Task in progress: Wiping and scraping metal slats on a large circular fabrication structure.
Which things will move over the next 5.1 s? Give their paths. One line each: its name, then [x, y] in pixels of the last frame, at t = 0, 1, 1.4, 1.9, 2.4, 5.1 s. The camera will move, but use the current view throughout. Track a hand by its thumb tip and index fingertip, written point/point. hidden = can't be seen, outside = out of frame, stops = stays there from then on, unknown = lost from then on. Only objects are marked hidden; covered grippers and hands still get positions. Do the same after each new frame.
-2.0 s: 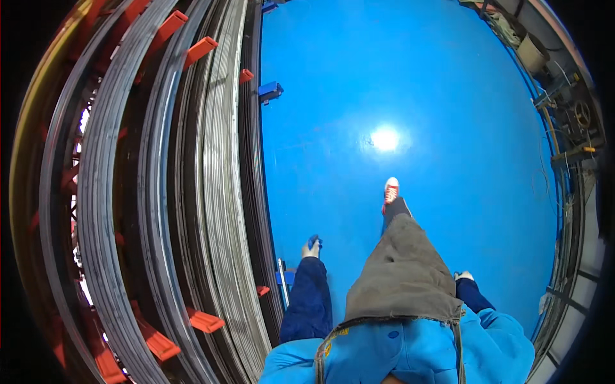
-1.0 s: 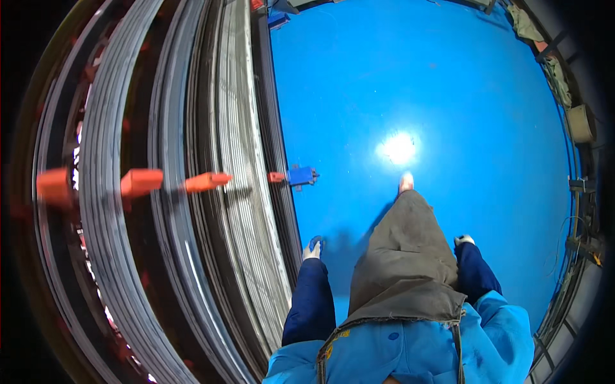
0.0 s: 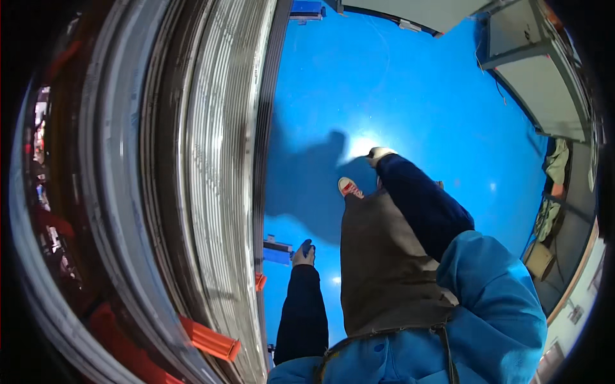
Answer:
left hand: [311, 250]/[307, 243] [267, 148]/[258, 138] [266, 130]/[250, 132] [254, 140]/[238, 144] [256, 184]/[247, 195] [259, 173]/[249, 181]
right hand: [375, 159]/[375, 159] [275, 72]/[279, 74] [276, 64]/[283, 65] [271, 79]/[266, 70] [265, 75]/[262, 67] [216, 118]/[205, 114]

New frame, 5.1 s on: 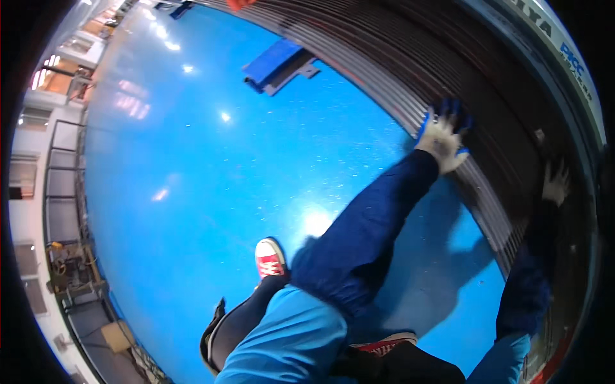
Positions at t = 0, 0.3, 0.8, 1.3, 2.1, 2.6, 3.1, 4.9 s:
left hand: [465, 152]/[464, 122] [470, 158]/[460, 139] [460, 139]/[463, 106] [491, 157]/[508, 125] [472, 159]/[484, 136] [481, 163]/[491, 139] [457, 168]/[466, 144] [441, 183]/[450, 141]
right hand: [547, 165]/[560, 159] [533, 158]/[545, 159] [553, 168]/[561, 168] [546, 168]/[557, 171] [567, 179]/[576, 172] [558, 180]/[574, 177] [526, 241]/[539, 238] [591, 188]/[598, 187]

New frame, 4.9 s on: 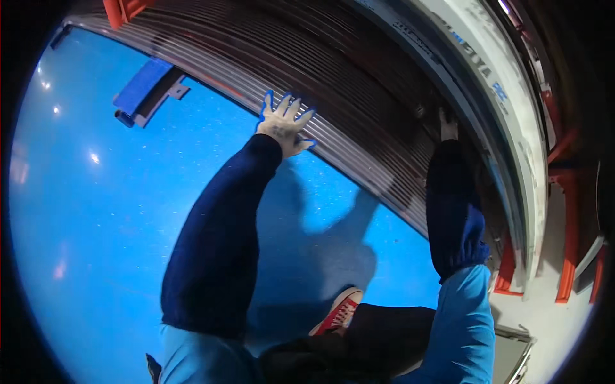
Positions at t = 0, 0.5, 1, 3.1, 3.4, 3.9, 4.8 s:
left hand: [311, 141]/[309, 109] [307, 141]/[305, 109] [286, 146]/[286, 115] [317, 139]/[333, 112] [323, 150]/[312, 128] [306, 132]/[326, 108] [305, 144]/[325, 124]
right hand: [437, 108]/[446, 106] [427, 99]/[437, 93] [405, 105]/[414, 102] [417, 163]/[418, 170] [418, 172]/[416, 178] [402, 167]/[416, 158] [415, 177]/[420, 174]

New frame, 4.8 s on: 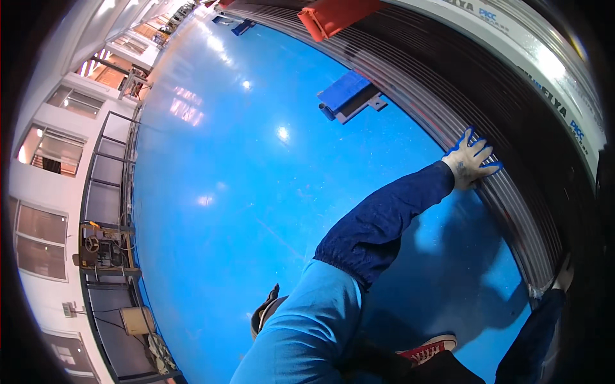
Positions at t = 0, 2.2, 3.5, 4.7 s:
left hand: [477, 185]/[497, 170] [130, 239]/[136, 241] [135, 152]/[138, 157] [86, 199]/[87, 203]
right hand: [560, 254]/[566, 254] [183, 82]/[195, 80] [148, 84]/[151, 83] [85, 181]/[85, 182]

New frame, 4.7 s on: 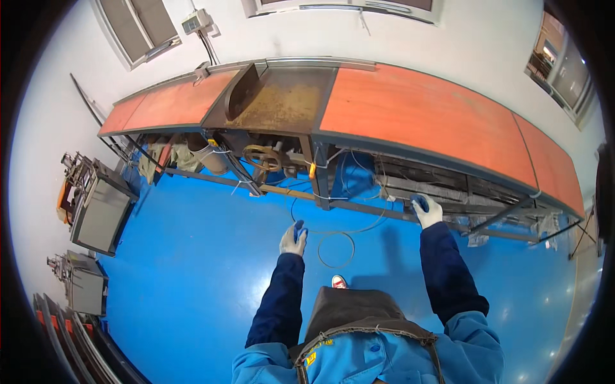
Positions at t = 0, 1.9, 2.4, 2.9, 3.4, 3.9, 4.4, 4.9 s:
utility knife: hidden hidden [403, 254] outside outside outside outside outside
left hand: [305, 232]/[300, 223] [286, 103]/[279, 95] [284, 101]/[278, 96] [397, 257]/[402, 247] [437, 312]/[436, 305] [481, 342]/[480, 337] [494, 366]/[492, 359] outside
right hand: [417, 202]/[421, 194] [291, 23]/[294, 17] [403, 247]/[401, 248] outside/[350, 382] outside outside outside outside

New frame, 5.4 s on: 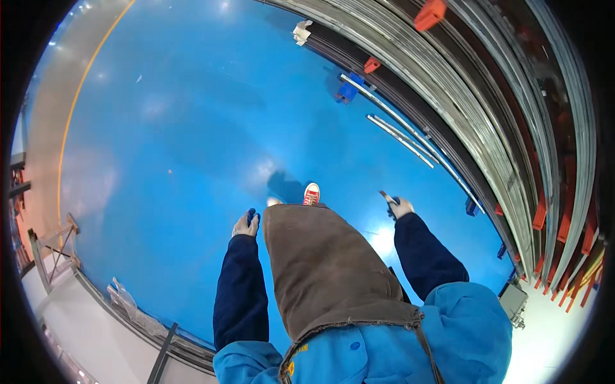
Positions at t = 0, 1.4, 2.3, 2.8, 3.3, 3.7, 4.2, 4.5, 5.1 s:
utility knife: [388, 199] [346, 35] [339, 32] [336, 31] [343, 37] [341, 38] [317, 59] stops
left hand: [257, 217]/[253, 212] [308, 38]/[300, 25] [304, 23]/[298, 20] [296, 23]/[293, 21] [299, 27]/[295, 25] [298, 26]/[295, 22] [295, 26]/[290, 24] [295, 25]/[290, 26] [295, 34]/[293, 25]
right hand: [389, 200]/[391, 208] [343, 39]/[347, 39] [339, 36]/[344, 34] [337, 35]/[343, 34] [342, 40]/[346, 40] [341, 41]/[344, 39] [322, 63]/[323, 57] stops

